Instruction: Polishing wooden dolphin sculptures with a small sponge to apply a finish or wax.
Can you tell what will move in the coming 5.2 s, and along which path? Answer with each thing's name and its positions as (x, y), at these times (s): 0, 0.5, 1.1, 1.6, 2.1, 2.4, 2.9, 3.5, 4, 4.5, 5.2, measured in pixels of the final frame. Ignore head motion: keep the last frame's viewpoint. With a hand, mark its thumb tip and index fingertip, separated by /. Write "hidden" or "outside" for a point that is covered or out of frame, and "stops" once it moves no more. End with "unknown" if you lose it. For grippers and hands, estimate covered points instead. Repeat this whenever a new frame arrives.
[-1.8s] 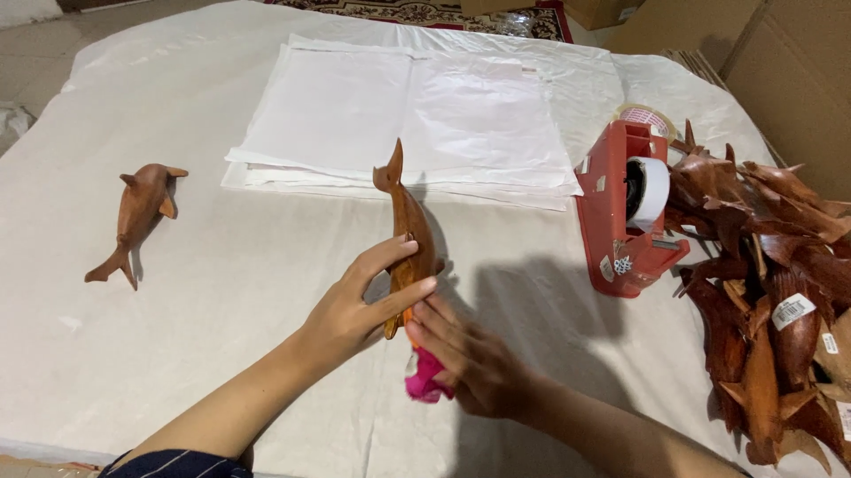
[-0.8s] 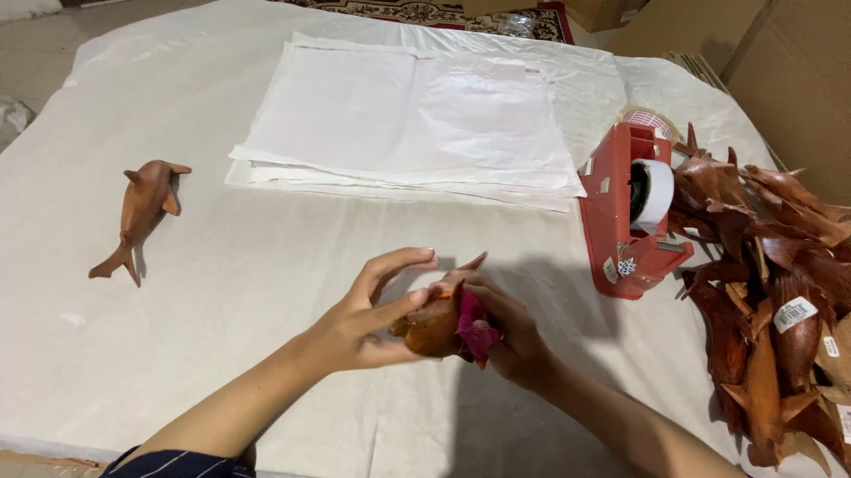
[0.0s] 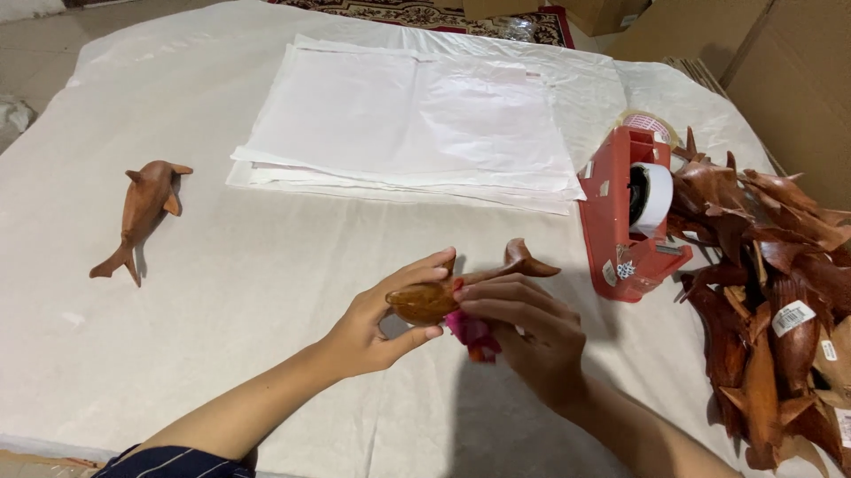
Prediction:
golden-brown wooden dolphin: (445, 297) (423, 303) (445, 325) (455, 324) (411, 359) (404, 348) (382, 279) (385, 285) (327, 204) (191, 188) (177, 183)
pink and orange polishing cloth: (472, 329) (439, 329) (474, 299) (491, 278) (478, 297) (471, 296) (513, 249) (466, 309) (510, 253) (447, 307) (448, 309)
left hand: (439, 331)/(444, 273) (429, 340)/(426, 276) (420, 285)/(406, 234) (432, 269)/(448, 270) (451, 305)/(454, 332) (445, 298)/(451, 305) (410, 265)/(398, 231) (420, 289)/(433, 286) (355, 208)/(359, 196) (226, 194)/(176, 163) (196, 196)/(152, 186)
right hand: (472, 308)/(466, 306) (452, 344)/(439, 291) (471, 293)/(458, 282) (502, 262)/(485, 259) (481, 289)/(453, 290) (469, 303)/(460, 284) (527, 239)/(508, 217) (463, 312)/(451, 272) (506, 242)/(504, 241) (447, 310)/(441, 294) (448, 316)/(443, 300)

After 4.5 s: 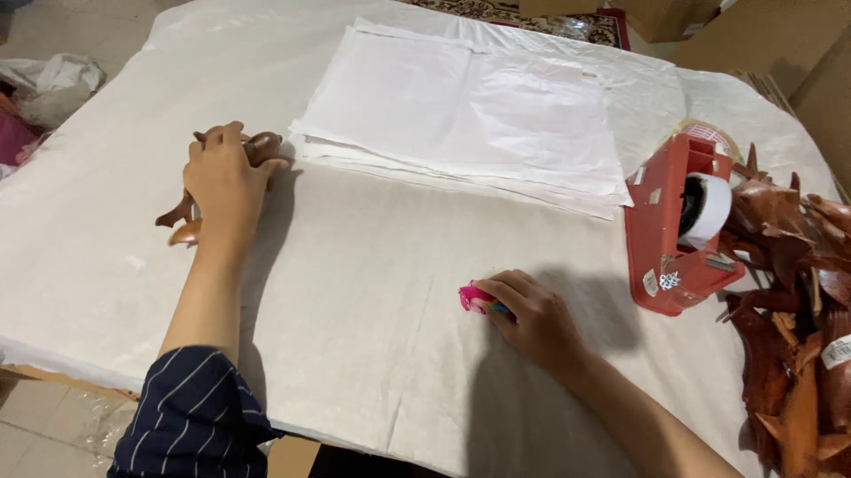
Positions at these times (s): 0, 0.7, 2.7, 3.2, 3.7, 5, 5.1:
golden-brown wooden dolphin: (250, 157) (237, 151) hidden hidden hidden (209, 157) (209, 157)
dark wooden whale with barcode sticker: hidden hidden outside (825, 225) (778, 230) (491, 264) (492, 264)
pink and orange polishing cloth: (480, 299) (481, 301) (507, 268) outside (817, 231) (591, 243) (519, 270)
left hand: (280, 166)/(239, 132) (252, 166)/(214, 152) (270, 133)/(253, 124) unknown
right hand: (480, 301)/(476, 285) (480, 308)/(476, 291) (506, 276)/(484, 272) outside (796, 232)/(802, 237) (581, 259)/(603, 221) (527, 303)/(539, 256)

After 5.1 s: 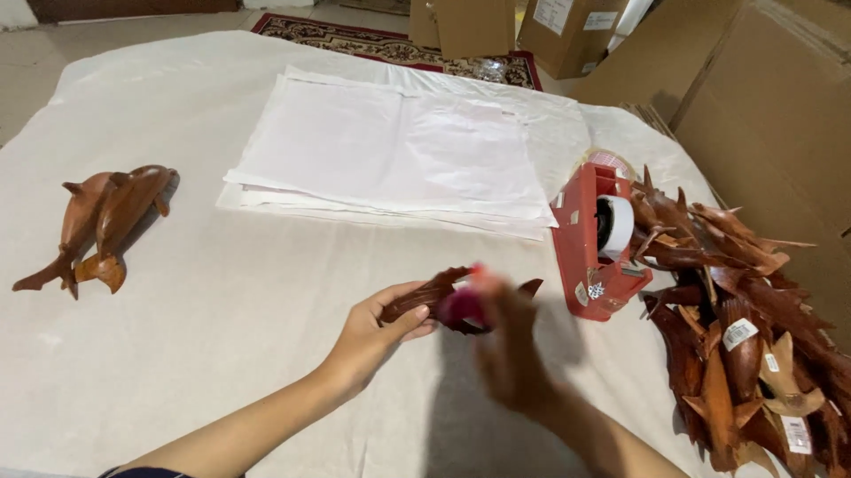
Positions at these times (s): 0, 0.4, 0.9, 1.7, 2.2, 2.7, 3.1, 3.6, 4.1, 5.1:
dark wooden whale with barcode sticker: (441, 297) (451, 306) (481, 301) (478, 300) (477, 303) (465, 314) (451, 308) (441, 327) (424, 289) (408, 275)
pink and orange polishing cloth: (467, 303) (490, 301) (449, 346) (459, 336) (466, 326) (478, 312) (498, 311) (471, 322) (546, 260) (552, 255)
left hand: (426, 311)/(429, 285) (429, 324)/(447, 294) (436, 340)/(451, 305) (432, 334)/(451, 307) (440, 350)/(452, 311) (437, 348)/(450, 309) (431, 325)/(439, 307) (445, 343)/(447, 313) (411, 306)/(406, 288) (392, 288)/(384, 268)
right hand: (477, 333)/(483, 288) (475, 315)/(459, 291) (456, 356)/(443, 337) (481, 338)/(454, 320) (467, 331)/(464, 319) (478, 324)/(476, 305) (503, 301)/(487, 289) (474, 331)/(469, 312) (548, 267)/(543, 270) (565, 261)/(560, 236)

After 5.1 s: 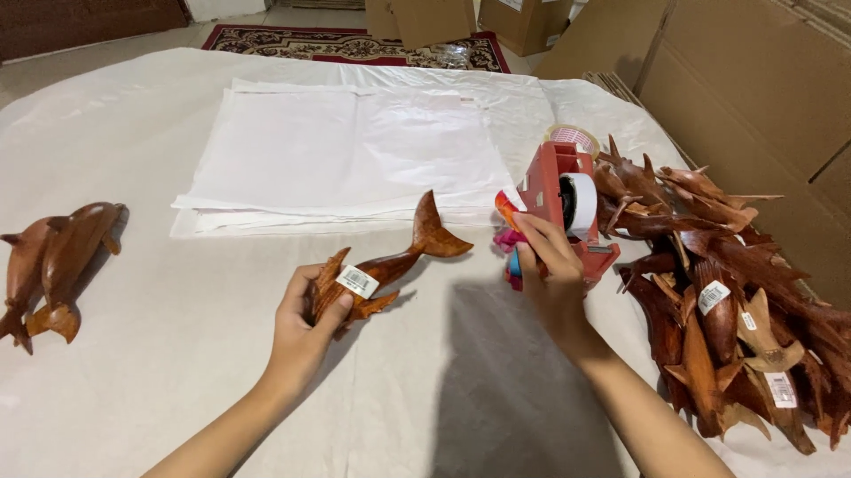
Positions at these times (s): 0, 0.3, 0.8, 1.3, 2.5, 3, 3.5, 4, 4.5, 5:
dark wooden whale with barcode sticker: (368, 279) (389, 311) (401, 322) (395, 319) (412, 282) (355, 309) (371, 346) (400, 359) (391, 338) (404, 365)
pink and orange polishing cloth: (511, 239) (439, 301) (505, 261) (447, 271) (485, 276) (436, 331) (451, 353) (436, 360) (474, 286) (448, 303)
left hand: (349, 296)/(341, 276) (384, 324)/(373, 299) (394, 340)/(384, 311) (393, 339)/(383, 306) (367, 342)/(394, 293) (370, 326)/(382, 290) (382, 350)/(376, 307) (407, 373)/(397, 330) (360, 307)/(384, 289) (390, 338)/(423, 306)
right hand: (524, 244)/(516, 219) (478, 298)/(440, 287) (524, 245)/(515, 219) (461, 298)/(447, 273) (488, 278)/(486, 264) (438, 326)/(432, 307) (462, 362)/(467, 329) (437, 368)/(434, 341) (481, 295)/(482, 260) (461, 302)/(451, 281)

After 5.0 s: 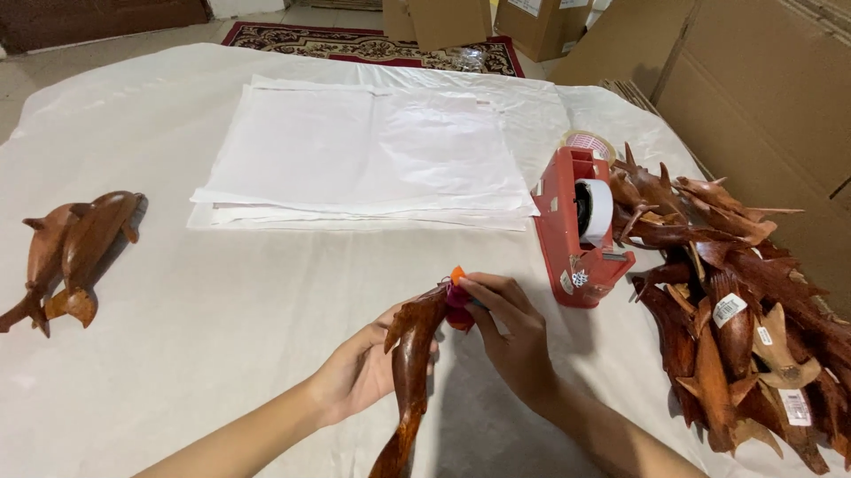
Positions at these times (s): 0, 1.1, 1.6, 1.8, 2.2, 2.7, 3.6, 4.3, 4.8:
dark wooden whale with barcode sticker: (412, 361) (411, 374) (413, 369) (416, 370) (415, 359) (397, 364) (384, 345) (346, 334) (351, 335)
pink and orange polishing cloth: (459, 301) (448, 311) (419, 361) (427, 350) (392, 389) (464, 305) (379, 380) (351, 450) (359, 425)
left hand: (399, 334)/(433, 304) (403, 332)/(436, 334) (407, 329)/(441, 315) (408, 336)/(443, 315) (405, 334)/(428, 306) (378, 319)/(421, 311) (363, 298)/(404, 331) (300, 300)/(360, 305) (308, 304)/(365, 310)
right hand: (471, 301)/(463, 279) (452, 318)/(442, 303) (428, 373)/(405, 365) (430, 363)/(413, 354) (400, 416)/(392, 413) (471, 306)/(460, 288) (391, 421)/(364, 402) outside/(343, 477) (365, 444)/(346, 433)

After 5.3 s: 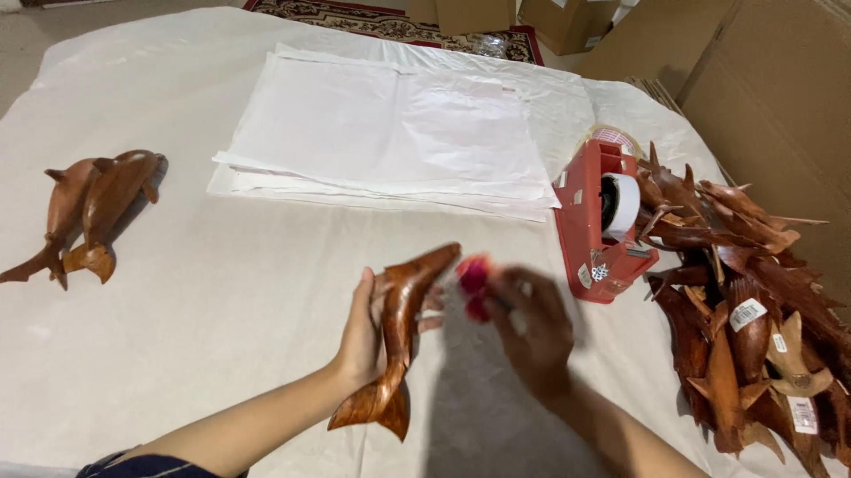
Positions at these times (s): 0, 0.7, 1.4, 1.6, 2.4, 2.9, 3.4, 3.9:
dark wooden whale with barcode sticker: (399, 323) (406, 321) (390, 307) (382, 308) (371, 302) (361, 286) (370, 291) (381, 301)
pink and orange polishing cloth: (476, 284) (398, 392) (398, 424) (415, 363) (402, 401) (407, 430) (389, 356) (404, 352)
left hand: (370, 270)/(434, 278) (386, 274)/(434, 287) (361, 256)/(424, 269) (353, 250)/(407, 277) (336, 251)/(390, 272) (319, 243)/(386, 252) (333, 242)/(394, 252) (345, 250)/(405, 255)
right hand: (491, 303)/(497, 283) (411, 421)/(392, 419) (431, 433)/(398, 451) (432, 386)/(406, 379) (439, 422)/(408, 413) (440, 435)/(419, 442) (413, 407)/(382, 396) (429, 386)/(395, 369)

